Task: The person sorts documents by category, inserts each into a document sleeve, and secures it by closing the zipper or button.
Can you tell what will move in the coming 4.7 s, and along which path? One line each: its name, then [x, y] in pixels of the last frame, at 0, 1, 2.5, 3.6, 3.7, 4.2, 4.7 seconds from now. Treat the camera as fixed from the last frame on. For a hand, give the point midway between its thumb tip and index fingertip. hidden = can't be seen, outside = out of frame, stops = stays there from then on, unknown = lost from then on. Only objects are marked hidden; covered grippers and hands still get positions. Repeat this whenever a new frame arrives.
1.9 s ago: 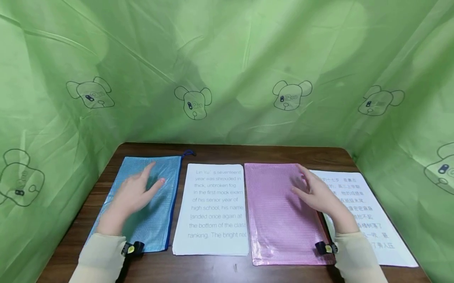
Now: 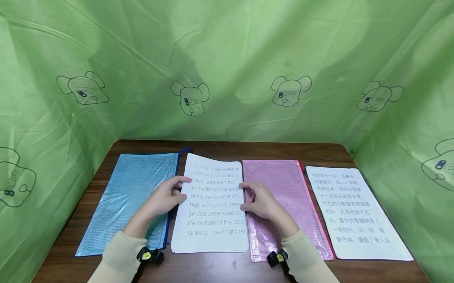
white paper stack with English text: [212, 203] [213, 184] [223, 184] [234, 185] stops
left hand: [186, 189] [181, 173] [167, 177] [166, 186] stops
right hand: [240, 198] [240, 177] [247, 176] [257, 178] stops

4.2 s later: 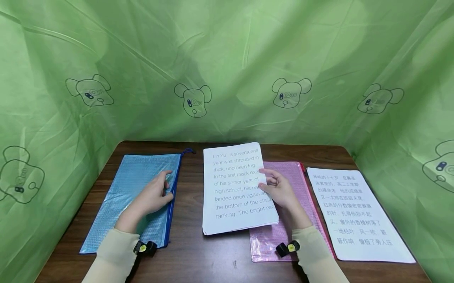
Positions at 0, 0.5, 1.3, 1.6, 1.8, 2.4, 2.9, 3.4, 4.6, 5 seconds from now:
white paper stack with English text: [236, 186] [238, 186] [242, 183] [241, 180] [240, 176] [244, 181] [242, 184] [238, 185] [233, 181] [228, 180]
blue mesh zipper document sleeve: [137, 200] [137, 200] [150, 194] [157, 193] [161, 190] [171, 189] stops
left hand: [169, 183] [168, 182] [176, 176] [181, 175] [184, 170] [191, 171] [194, 173] [195, 175] [199, 177] [199, 177]
right hand: [259, 179] [260, 178] [265, 175] [265, 173] [263, 168] [265, 168] [263, 171] [257, 169] [253, 167] [249, 166]

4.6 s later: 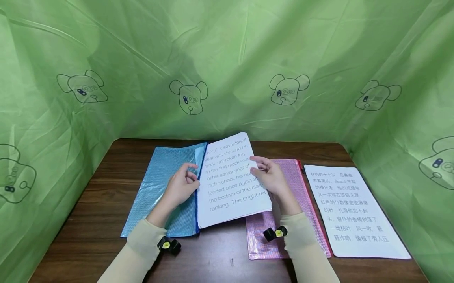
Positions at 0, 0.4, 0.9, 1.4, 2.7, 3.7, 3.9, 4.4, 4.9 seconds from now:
white paper stack with English text: [230, 179] [225, 179] [221, 178] [214, 180] [204, 183] [199, 186] [199, 186] [197, 186] [192, 189]
right hand: [250, 164] [247, 164] [244, 165] [239, 167] [226, 171] [225, 172] [226, 173] [225, 174] [219, 177]

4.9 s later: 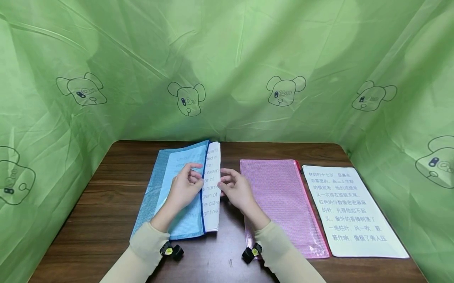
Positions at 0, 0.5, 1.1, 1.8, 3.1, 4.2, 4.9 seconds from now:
white paper stack with English text: [191, 189] [187, 191] [185, 192] [186, 192] [179, 197] stops
left hand: [200, 174] [205, 176] [208, 178] [208, 179] [207, 185] [203, 155] [207, 149]
right hand: [217, 178] [214, 180] [211, 183] [211, 184] [227, 180] [229, 156] [221, 150]

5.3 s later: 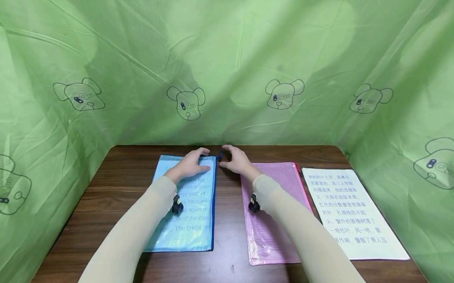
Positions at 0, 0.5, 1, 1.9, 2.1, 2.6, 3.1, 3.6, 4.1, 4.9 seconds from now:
left hand: [208, 159] [210, 157] [211, 154] [211, 154] [211, 154] [210, 154] [207, 153] [204, 152] [202, 151] [196, 148]
right hand: [220, 155] [217, 155] [213, 156] [217, 156] [218, 157] [219, 157] [215, 160] [211, 162] [211, 166] [208, 178]

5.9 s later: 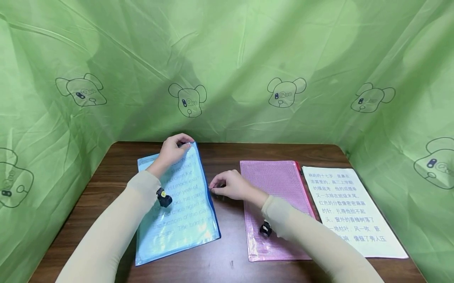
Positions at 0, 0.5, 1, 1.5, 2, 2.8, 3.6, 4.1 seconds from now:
white paper stack with English text: [174, 200] [174, 199] [175, 198] [174, 197] [171, 196] [172, 195] [157, 195] [157, 193]
blue mesh zipper document sleeve: [174, 200] [174, 199] [174, 198] [174, 197] [171, 195] [171, 195] [156, 195] [156, 193]
left hand: [189, 143] [185, 141] [182, 140] [179, 138] [171, 138] [169, 138] [177, 140] [186, 145]
right hand: [210, 191] [212, 197] [218, 206] [221, 211] [226, 216] [232, 212] [271, 181] [321, 174]

